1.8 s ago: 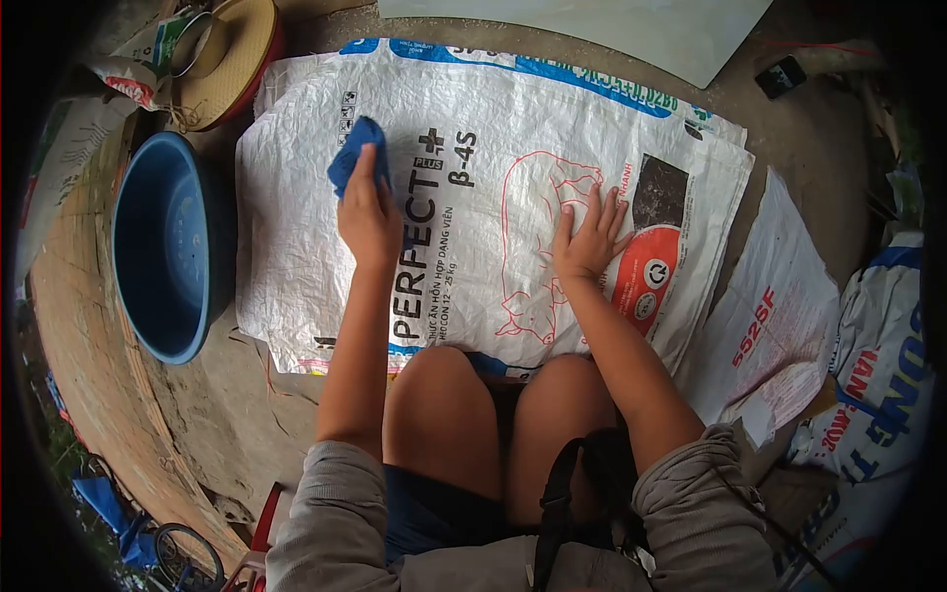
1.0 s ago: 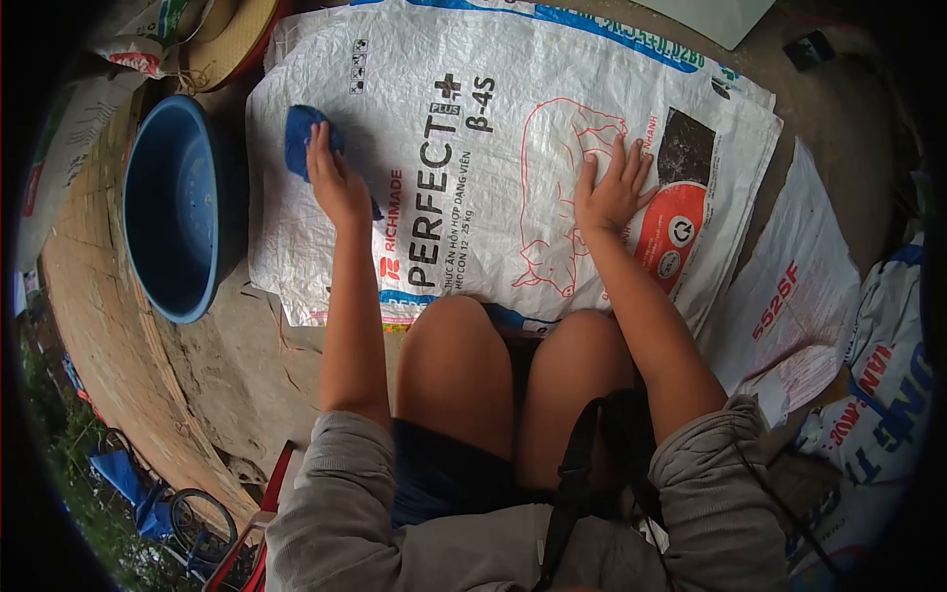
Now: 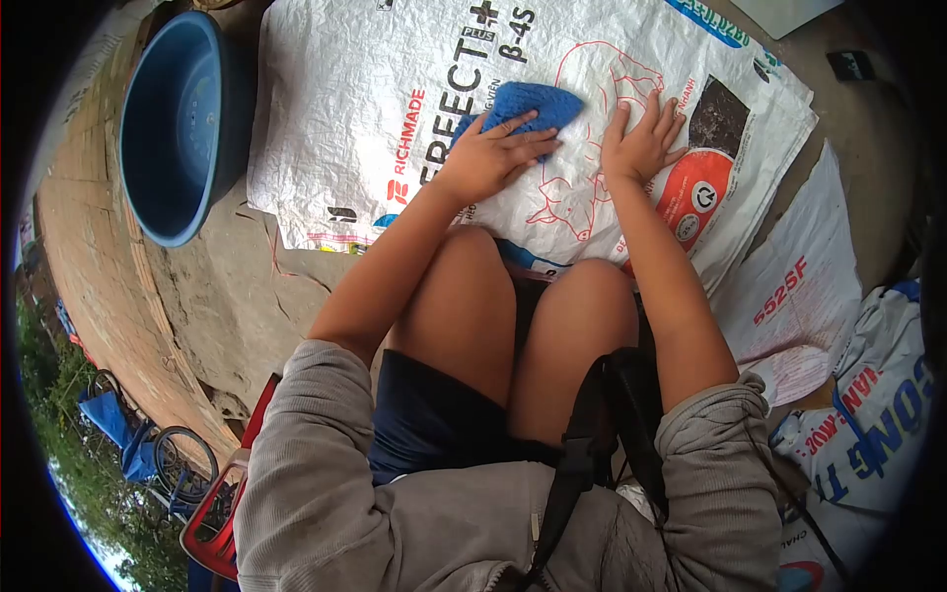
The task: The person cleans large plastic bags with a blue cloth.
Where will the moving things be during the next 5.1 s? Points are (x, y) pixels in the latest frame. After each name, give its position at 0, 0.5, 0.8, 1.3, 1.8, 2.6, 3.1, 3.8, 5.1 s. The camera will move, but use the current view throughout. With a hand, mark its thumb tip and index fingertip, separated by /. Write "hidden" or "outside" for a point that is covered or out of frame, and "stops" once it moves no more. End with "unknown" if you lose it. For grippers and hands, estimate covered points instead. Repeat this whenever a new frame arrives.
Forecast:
blue cloth: (530, 112) (444, 97) (590, 110) (569, 142) (463, 532) (250, 343) (229, 250) (287, 279) (614, 223)
white woven sack with red 552SF print: (792, 289) (792, 289) (792, 289) (785, 305) (822, 390) (617, 197) (551, 153) (589, 175) (533, 83)
left hand: (534, 165)/(555, 145) (457, 118)/(465, 97) (603, 162)/(625, 133) (541, 190)/(584, 176) outside/(491, 494) (186, 269)/(209, 251) (190, 190)/(200, 193) (246, 194)/(235, 142) (611, 319)/(633, 213)

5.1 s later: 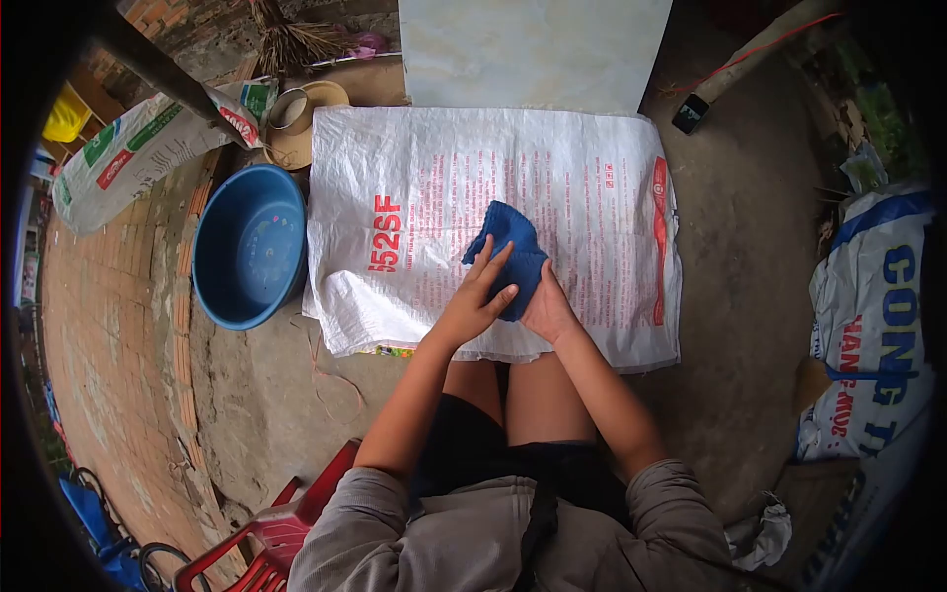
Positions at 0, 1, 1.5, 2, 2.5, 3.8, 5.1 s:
blue cloth: (507, 256) (494, 200) (625, 216) (466, 203) (562, 179) (445, 233) (602, 208)
right hand: (540, 259)/(510, 250) (461, 194)/(460, 171) (614, 201)/(622, 185) (448, 208)/(431, 187) (548, 171)/(555, 151) (417, 247)/(403, 229) (581, 192)/(584, 172)

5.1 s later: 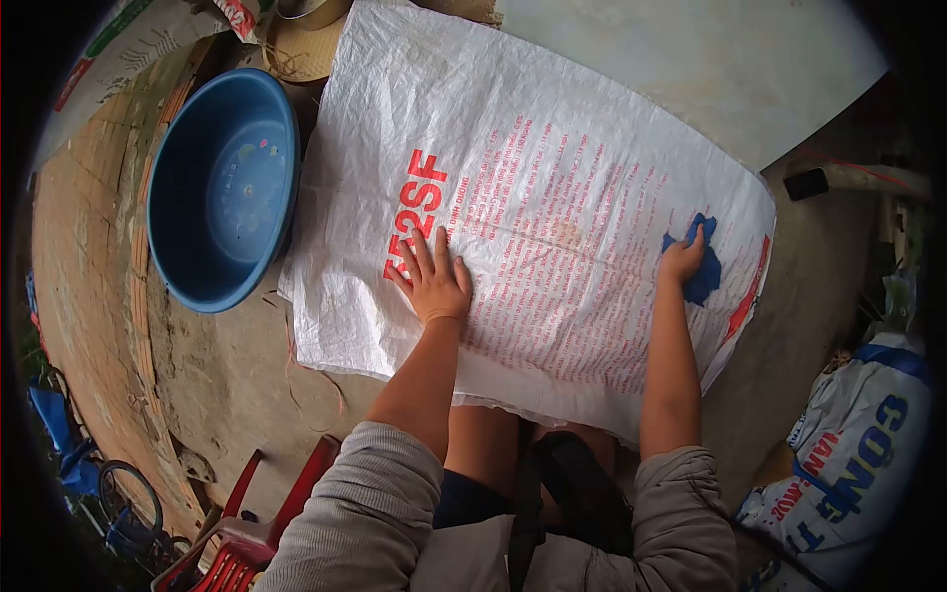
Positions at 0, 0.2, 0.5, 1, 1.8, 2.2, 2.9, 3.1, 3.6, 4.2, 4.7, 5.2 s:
blue cloth: (695, 260) (541, 225) (519, 234) (519, 234) (421, 216) (475, 203) (363, 240) (436, 210) (556, 243) (432, 193) (490, 213) (549, 197)
left hand: (455, 261)/(439, 229) (456, 260)/(439, 229) (461, 262)/(441, 228) (420, 218)/(392, 191) (411, 223)/(417, 192) (496, 216)/(506, 186) (388, 241)/(396, 215) (457, 233)/(471, 199) (589, 260)/(616, 248) (452, 194)/(455, 161) (521, 224)/(542, 200) (550, 221)/(514, 157)
right hand: (682, 232)/(696, 211) (518, 283)/(501, 244) (603, 258)/(634, 238) stops

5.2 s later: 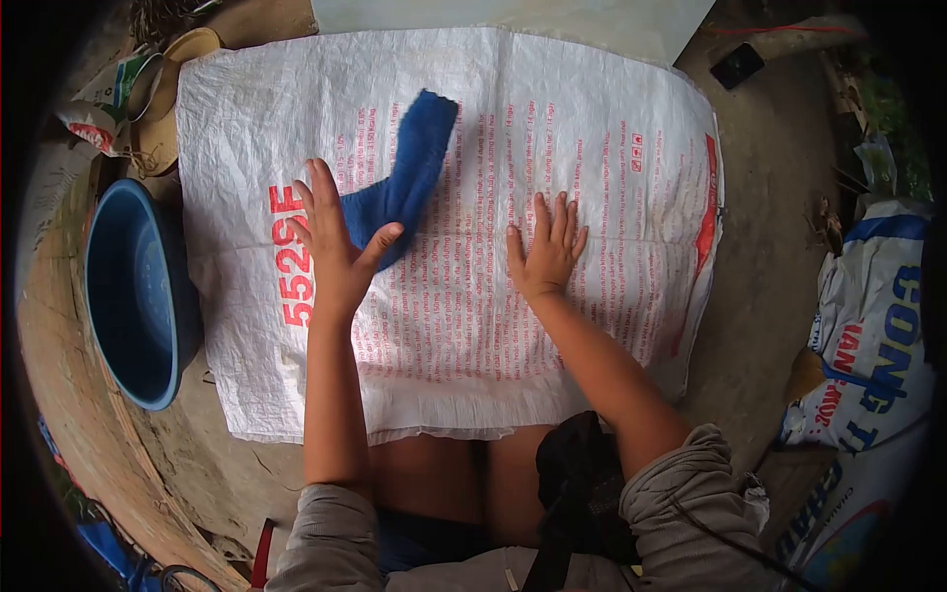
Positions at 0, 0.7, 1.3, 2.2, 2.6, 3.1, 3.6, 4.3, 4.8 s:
blue cloth: (400, 185) (446, 199) (446, 199) (658, 213) (425, 153) (527, 146) (574, 257) hidden hidden
left hand: (391, 214)/(320, 163) (330, 244)/(307, 221) (331, 243)/(307, 220) unknown
right hand: (513, 229)/(542, 196) (512, 230)/(541, 196) (489, 196)/(528, 171) (668, 208)/(668, 175) (419, 157)/(397, 122) (529, 131)/(512, 96) (587, 212)/(560, 168) unknown

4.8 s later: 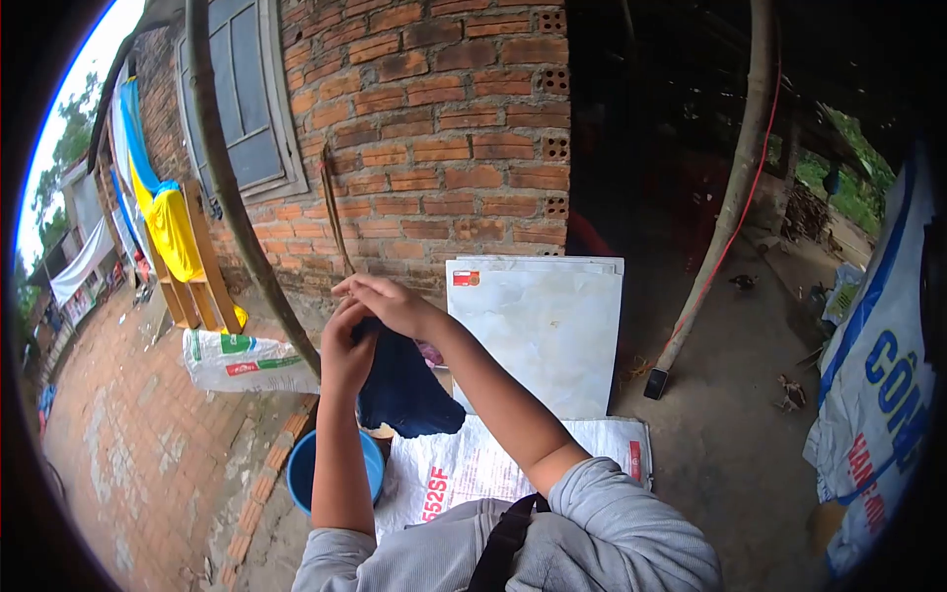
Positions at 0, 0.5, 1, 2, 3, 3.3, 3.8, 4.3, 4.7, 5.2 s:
blue cloth: (400, 385) (360, 446) (242, 507) (278, 463) (554, 400) (554, 407) (556, 396) (557, 398) (525, 397) (518, 428)
left hand: (373, 331)/(380, 309) (318, 410)/(310, 389) (216, 493)/(188, 460) (231, 456)/(230, 450) (543, 411)/(550, 402) (547, 409)/(547, 369) (532, 424)/(533, 410) (524, 395)/(535, 409) (515, 384)/(517, 388) (526, 397)/(522, 394)
right hand: (352, 286)/(337, 292) (369, 421)/(363, 415) (230, 514)/(218, 479) (311, 441)/(288, 416) (565, 386)/(560, 386) (562, 381)/(557, 377) (599, 356)/(589, 355) (607, 356)/(596, 355) (586, 367)/(598, 348) (529, 407)/(530, 401)

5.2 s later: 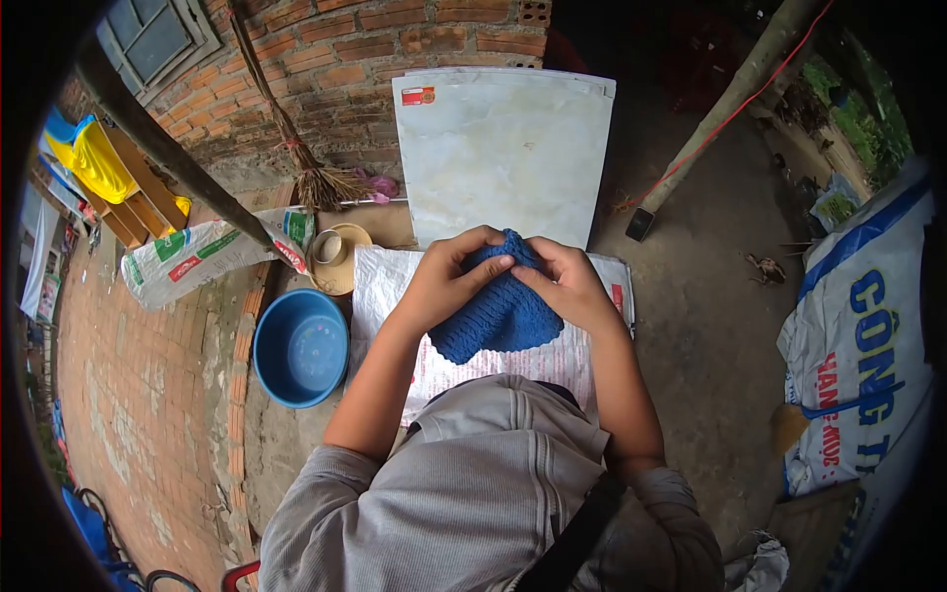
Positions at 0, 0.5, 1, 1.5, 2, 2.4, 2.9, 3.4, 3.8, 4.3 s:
blue cloth: (497, 303) (522, 258) (488, 262) (450, 253) (470, 249) (438, 271) (456, 247) (422, 260) (496, 243) (503, 263)
left hand: (508, 261)/(501, 255) (485, 260)/(479, 260) (495, 258)/(462, 215) (441, 234)/(439, 222) (450, 252)/(435, 229) (441, 257)/(424, 219) (437, 248)/(414, 206) (427, 250)/(416, 213) (498, 266)/(486, 213) (523, 307)/(518, 230)
right hand: (512, 271)/(511, 260) (561, 217)/(555, 225) (496, 238)/(488, 228) (515, 215)/(513, 208) (477, 237)/(474, 225) (453, 268)/(446, 249) (472, 237)/(465, 228) (475, 249)/(452, 243) (527, 210)/(471, 217) (523, 218)/(494, 229)

